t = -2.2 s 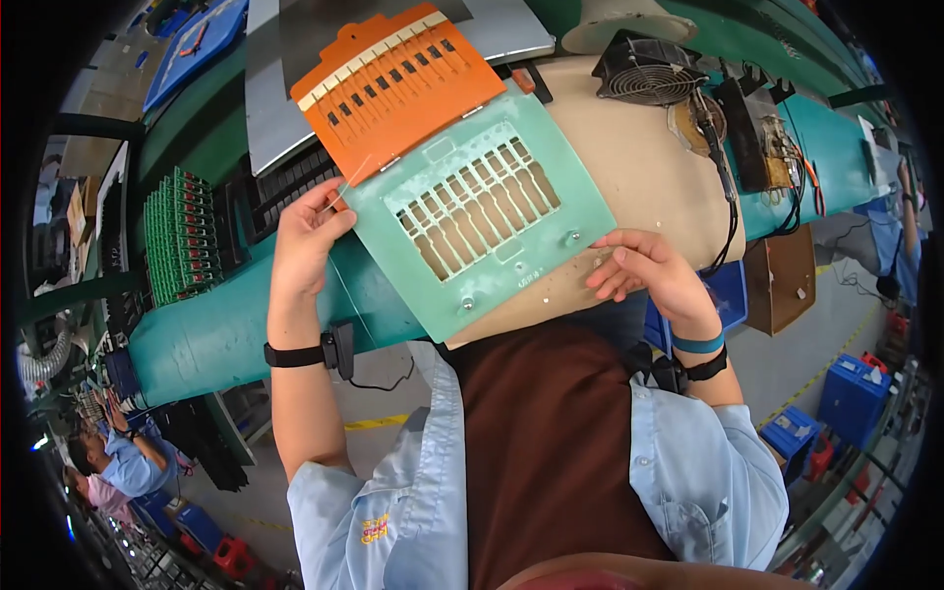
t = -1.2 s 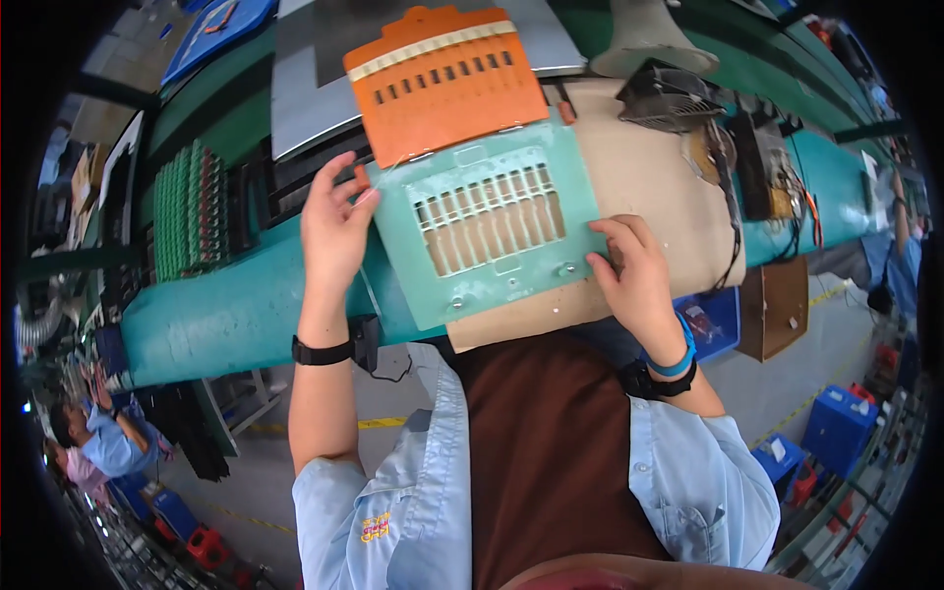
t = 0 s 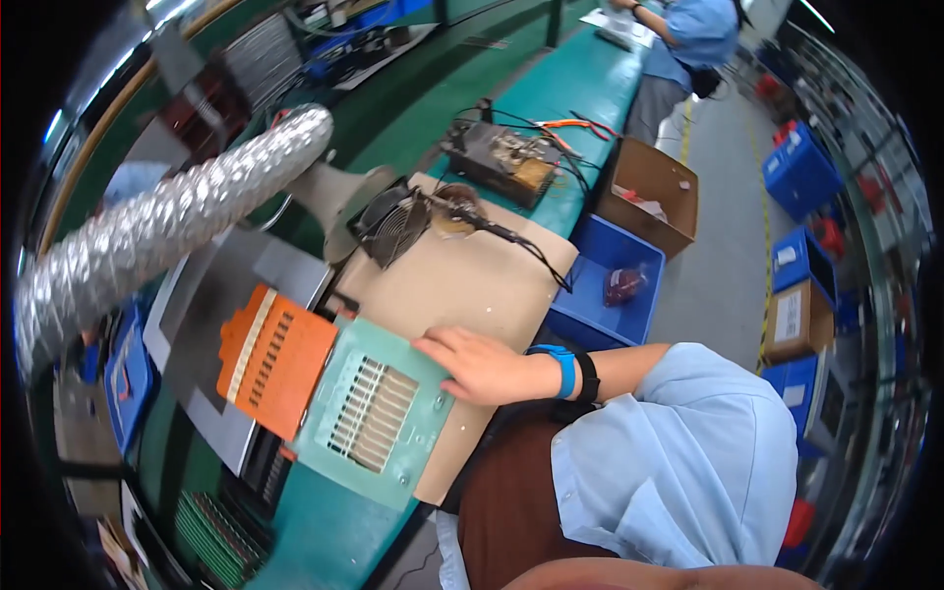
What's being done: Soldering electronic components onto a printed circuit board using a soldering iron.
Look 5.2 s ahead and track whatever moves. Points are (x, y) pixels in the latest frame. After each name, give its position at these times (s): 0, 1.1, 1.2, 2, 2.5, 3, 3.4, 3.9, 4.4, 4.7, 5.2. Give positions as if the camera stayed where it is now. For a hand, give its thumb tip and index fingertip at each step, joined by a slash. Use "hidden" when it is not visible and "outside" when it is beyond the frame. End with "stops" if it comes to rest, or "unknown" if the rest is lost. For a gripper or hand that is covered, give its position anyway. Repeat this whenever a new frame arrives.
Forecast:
green soldering fixture with orange hinged lid: (372, 410) (358, 430) stops
green circuit board panel: hidden (204, 561) (206, 562) outside (365, 476) (388, 441) (374, 412) stops
thin silver solder wire: hidden outside outside outside (437, 555) (326, 572) (315, 567) (328, 549) (329, 544) stops
left hand: (230, 589)/outside outside outside outside (357, 562)/(359, 568) (401, 524)/(399, 518) (357, 517)/(348, 504) (377, 494)/(361, 480) (391, 486)/(364, 470) stops
right hand: (448, 384)/(419, 342) (469, 363)/(429, 340) (470, 363)/(428, 340) (465, 363)/(428, 340) (438, 393)/(425, 402) (441, 369)/(439, 381) (431, 368)/(430, 373) (432, 378)/(431, 380) (432, 375)/(430, 377) (431, 375)/(429, 377) (441, 382)/(437, 375)

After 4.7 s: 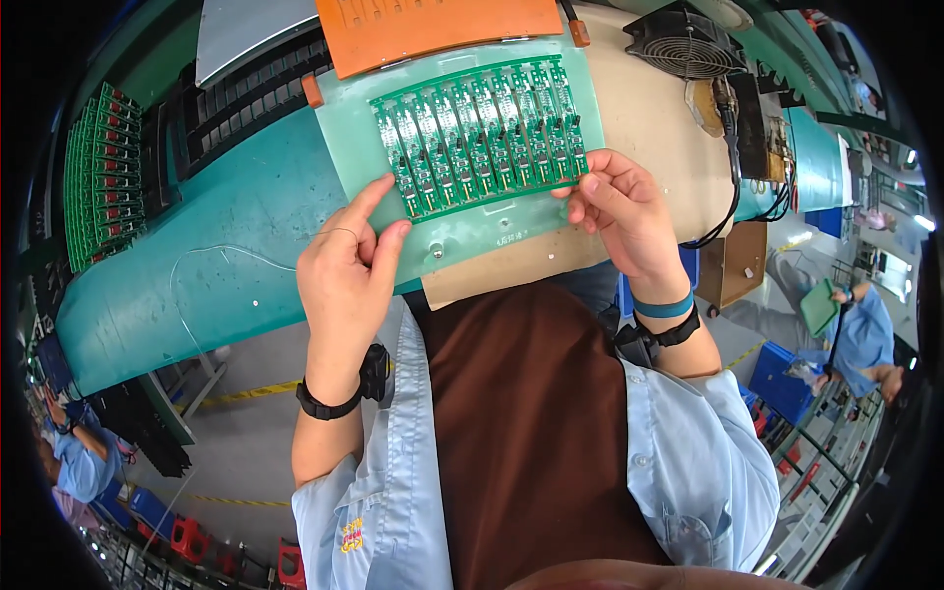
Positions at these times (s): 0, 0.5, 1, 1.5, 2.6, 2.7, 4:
green circuit board panel: (479, 136) (478, 136) (489, 134) (515, 134) (486, 142) stops
thin silver solder wire: (254, 255) (259, 253) (258, 251) hidden (240, 11) (240, 11) (149, 45)
left hand: (402, 228)/(389, 181) (407, 223)/(392, 177) (399, 226)/(384, 177) (267, 87)/(256, 60) (317, 17)/outside (315, 17)/outside outside
right hand: (587, 172)/(577, 169) (570, 182)/(569, 170) (562, 179)/(571, 171) (558, 124)/(564, 111) (536, 120)/(534, 118) (533, 120)/(531, 118) (478, 131)/(474, 126)

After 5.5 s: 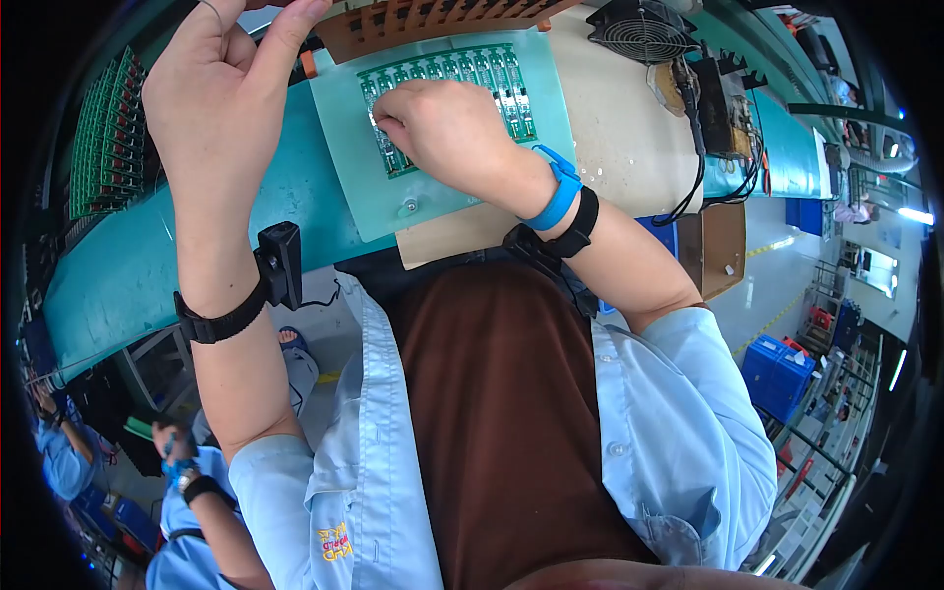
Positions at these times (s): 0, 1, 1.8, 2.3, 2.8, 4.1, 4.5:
green soldering fixture with orange hinged lid: (440, 118) (439, 117) (440, 121) (435, 98) stops
thin silver solder wire: (211, 12) (304, 202) (94, 360) (147, 297) hidden hidden (248, 179)
left hand: (308, 8)/outside (357, 199)/(359, 171) (365, 103)/(371, 88) (554, 6)/outside (490, 2)/outside (288, 139)/(290, 116) (231, 142)/(228, 114)
right hand: (389, 124)/(387, 117) (552, 154)/(550, 136) (527, 163)/(529, 152) (409, 291)/(411, 287) (394, 293)/(400, 287) (507, 139)/(508, 127) (519, 138)/(519, 127)

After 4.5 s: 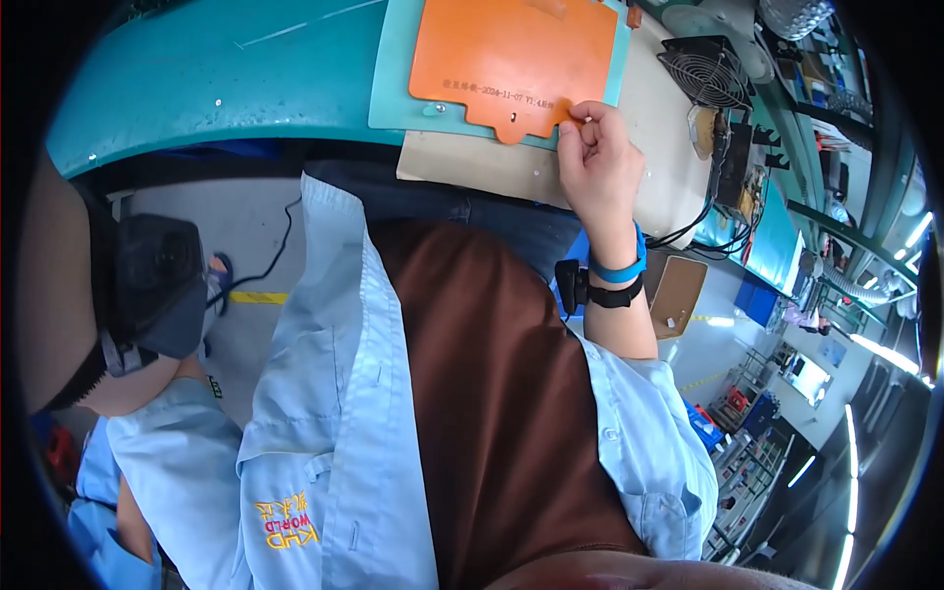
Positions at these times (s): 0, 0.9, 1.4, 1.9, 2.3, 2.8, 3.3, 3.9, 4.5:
green soldering fixture with orange hinged lid: (504, 56) (504, 56) (504, 56) (504, 56) (516, 46) (542, 26) (596, 113) (569, 112) (567, 97)
green circuit board panel: hidden hidden hidden hidden hidden hidden (594, 98) (568, 105) (566, 86)
thin silver solder wire: (302, 27) (347, 62) (165, 221) (307, 80) (356, 3) outside hidden hidden hidden
left hand: outside (332, 53)/(324, 29) (150, 213)/(154, 231) (309, 116)/(335, 128) (377, 19)/(391, 22) (424, 34)/outside (558, 239)/(660, 236) (517, 247)/(591, 235) (519, 242)/(594, 217)
right hand: (571, 124)/(577, 114) (577, 118)/(585, 113) (443, 112)/(442, 85) (450, 101)/(448, 73) (608, 112)/(626, 90) (602, 108)/(635, 80) (752, 181)/(700, 89) (703, 167)/(626, 91) (694, 145)/(617, 74)

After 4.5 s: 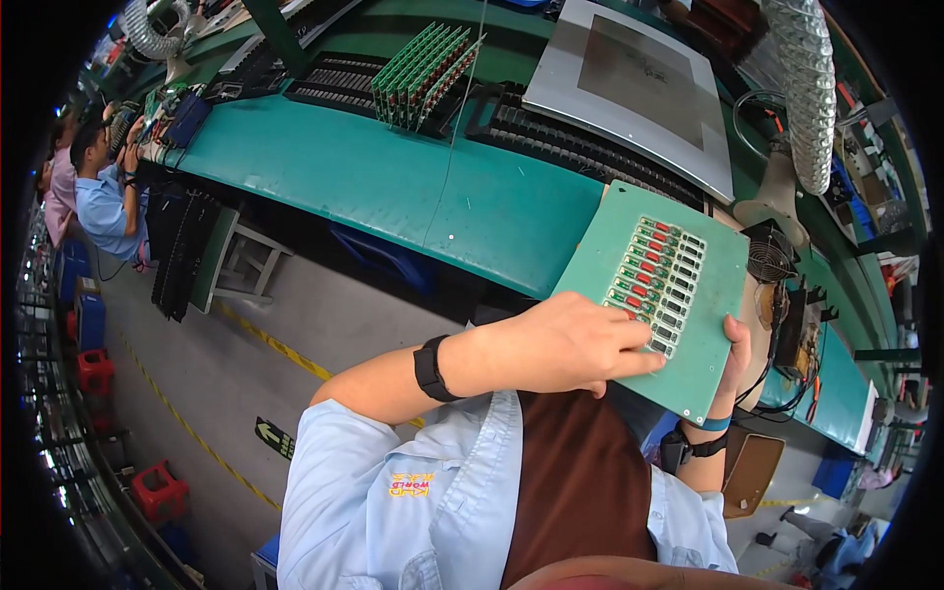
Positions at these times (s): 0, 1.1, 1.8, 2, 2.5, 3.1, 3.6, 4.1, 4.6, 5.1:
green soldering fixture with orange hinged lid: (655, 292) (654, 262) (658, 253) stops
green circuit board panel: (653, 286) (658, 263) (662, 251) stops
thin silver solder wire: (463, 103) hidden (271, 43) (385, 58) (656, 288) (618, 289) (635, 235) (595, 168) (570, 152) (562, 151)
black-handled soldering iron: (777, 313) (777, 313) (777, 313) (777, 313) (777, 313) (777, 313) (777, 313) (777, 313) (809, 368) (773, 383)
left hand: (619, 376)/(661, 361) (602, 268)/(597, 252) (606, 291)/(601, 287) (638, 329)/(629, 326) (528, 269)/(534, 271) (621, 302)/(631, 283) (625, 235)/(623, 227) (598, 167)/(596, 162) (570, 146)/(570, 142) (560, 145)/(562, 140)
right hand: (732, 315)/(689, 273) (702, 276)/(709, 253) (708, 301)/(723, 265) (666, 321)/(672, 298) (728, 334)/(734, 335) (655, 324)/(663, 323) (683, 304)/(685, 296) (786, 366)/(787, 344) (802, 409)/(812, 380) (769, 379)/(780, 372)

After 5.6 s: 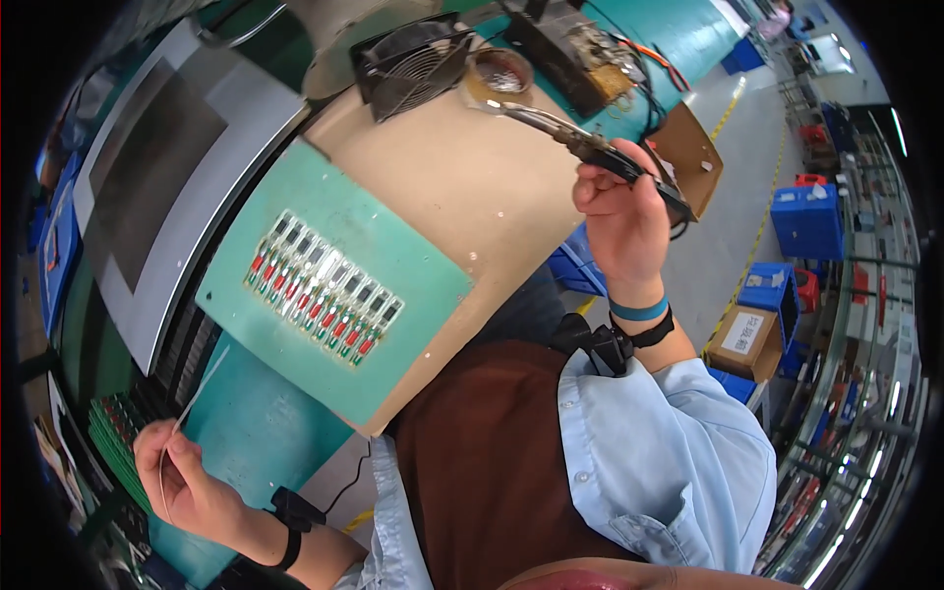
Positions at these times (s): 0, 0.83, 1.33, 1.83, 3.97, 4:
thin silver solder wire: (174, 431) (190, 303) (194, 289) (199, 283) (219, 281) (219, 281)
black-handled soldering iron: (602, 152) (327, 281) (321, 272) (320, 271) (332, 280) (332, 280)
left hand: (168, 432)/(163, 424) (184, 316)/(178, 303) (193, 296)/(182, 285) (191, 294)/(187, 282) (207, 293)/(203, 280) (208, 292)/(204, 279)
right hand: (654, 178)/(606, 136) (371, 324)/(352, 263) (365, 317)/(346, 260) (364, 321)/(346, 259) (382, 339)/(366, 270) (381, 339)/(366, 270)

